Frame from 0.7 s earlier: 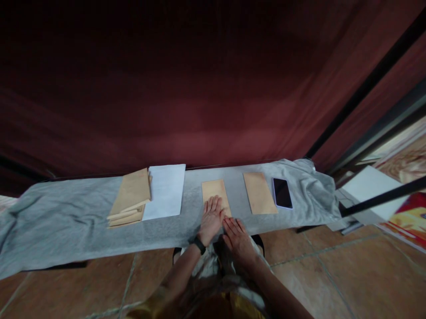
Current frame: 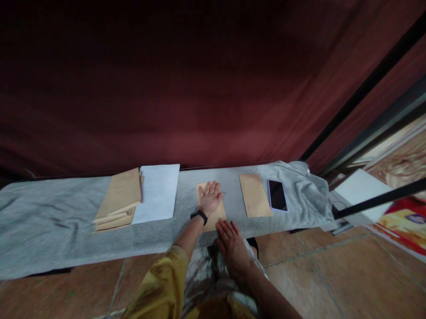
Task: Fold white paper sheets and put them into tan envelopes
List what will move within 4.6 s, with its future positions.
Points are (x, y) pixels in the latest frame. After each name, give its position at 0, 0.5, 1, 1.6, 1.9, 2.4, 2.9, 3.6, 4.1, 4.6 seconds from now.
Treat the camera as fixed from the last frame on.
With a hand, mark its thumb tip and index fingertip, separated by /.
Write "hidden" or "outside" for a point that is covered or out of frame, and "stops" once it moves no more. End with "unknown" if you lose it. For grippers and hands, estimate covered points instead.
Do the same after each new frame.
left hand: (223, 198)/(220, 191) (222, 209)/(223, 198) (218, 231)/(220, 217) (205, 243)/(207, 228) (198, 243)/(207, 228) (199, 242)/(208, 227) (218, 250)/(217, 228) (217, 250)/(217, 227) (217, 251)/(217, 228) (212, 237)/(212, 220)
right hand: (220, 240)/(216, 226) (222, 240)/(217, 226) (221, 241)/(215, 228) (227, 241)/(224, 226) (226, 242)/(225, 226) (215, 243)/(214, 227) (223, 241)/(219, 227) (220, 242)/(217, 227) (218, 238)/(215, 224) (218, 239)/(216, 223)

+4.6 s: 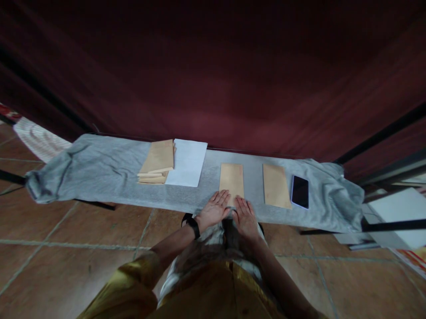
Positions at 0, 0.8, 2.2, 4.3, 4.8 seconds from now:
left hand: (230, 210)/(231, 196) (233, 202)/(236, 190) (235, 194)/(239, 185) (234, 212)/(235, 202) (231, 214)/(236, 201)
right hand: (234, 213)/(234, 200) (234, 212)/(233, 201) (235, 212)/(233, 200) (194, 235)/(194, 214) (192, 241)/(193, 217)

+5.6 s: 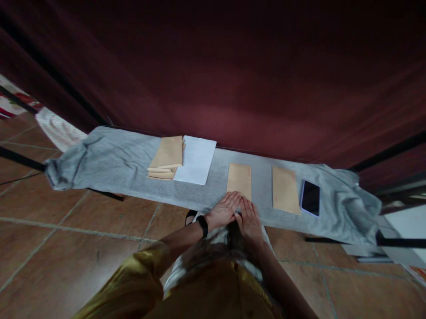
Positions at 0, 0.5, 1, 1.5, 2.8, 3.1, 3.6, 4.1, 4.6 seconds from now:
left hand: (238, 216)/(241, 199) (237, 207)/(241, 198) (239, 202)/(239, 189) (248, 186)/(247, 175) (241, 215)/(246, 200) (240, 220)/(243, 207) (241, 220)/(246, 206) (239, 219)/(243, 205) (236, 222)/(240, 203)
right hand: (238, 216)/(240, 201) (239, 215)/(241, 201) (243, 215)/(244, 202) (242, 214)/(243, 201) (246, 209)/(242, 198) (234, 193)/(233, 184) (235, 181)/(238, 174) (239, 204)/(238, 193) (240, 218)/(243, 203)

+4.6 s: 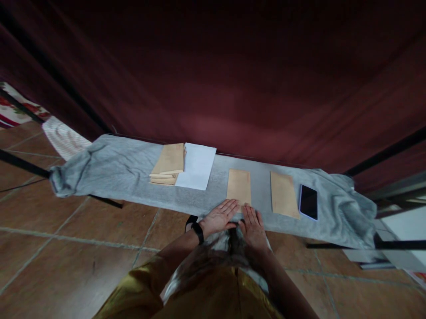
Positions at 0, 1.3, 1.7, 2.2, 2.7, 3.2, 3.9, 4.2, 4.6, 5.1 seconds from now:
left hand: (237, 227)/(240, 207) (246, 218)/(243, 201) (239, 211)/(236, 195) (248, 196)/(248, 184) (249, 186)/(248, 177) (247, 192)/(250, 184) (241, 213)/(247, 205) (236, 221)/(243, 209) (233, 224)/(237, 208) (230, 226)/(233, 208)

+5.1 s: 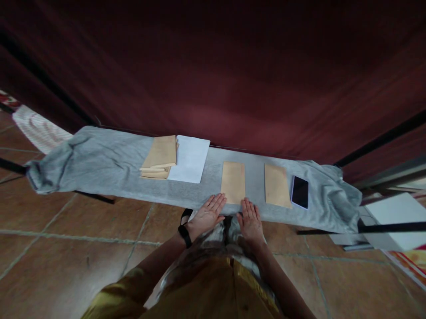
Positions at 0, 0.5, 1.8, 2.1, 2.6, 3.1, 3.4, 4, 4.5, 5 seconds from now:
tan paper envelope: (233, 183) (233, 182) (235, 177) (236, 173) (231, 175) (233, 180) (230, 183) stops
left hand: (224, 218)/(227, 201) (219, 209)/(229, 200) (220, 198)/(225, 196) (227, 196)/(229, 194) (228, 191)/(227, 193) (234, 198)/(234, 208) (234, 207)/(234, 212) (238, 217)/(239, 199) (222, 202)/(221, 189) (234, 195)/(237, 186)
right hand: (240, 216)/(243, 202) (243, 214)/(242, 202) (249, 198)/(241, 191) (241, 188)/(234, 180) (240, 198)/(241, 185) (236, 208)/(234, 198) (237, 211)/(232, 201) (238, 215)/(232, 201) (227, 215)/(226, 202) (230, 215)/(229, 203)

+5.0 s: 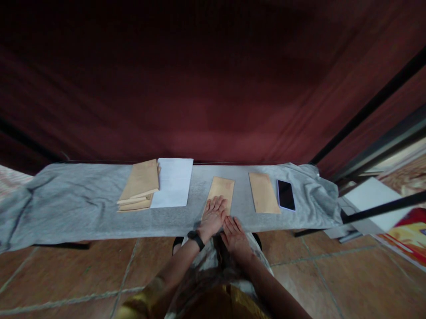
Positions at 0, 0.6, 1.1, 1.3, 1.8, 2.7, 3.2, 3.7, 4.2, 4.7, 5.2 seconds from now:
left hand: (224, 211)/(226, 201) (230, 194)/(230, 185) (214, 215)/(211, 203) (209, 219)/(209, 209) (212, 217)/(211, 209) (216, 211)/(213, 205) (219, 208)/(219, 198) (223, 190)/(224, 181) (219, 219)/(222, 206) (211, 228)/(213, 215) (215, 224)/(216, 213)
right hand: (223, 234)/(220, 221) (225, 233)/(219, 220) (222, 228)/(219, 219) (222, 227)/(218, 220) (224, 224)/(220, 214) (231, 217)/(226, 217) (226, 223)/(223, 211) (226, 224)/(223, 211) (227, 226)/(222, 213) (232, 214)/(230, 207) (237, 203)/(237, 200)

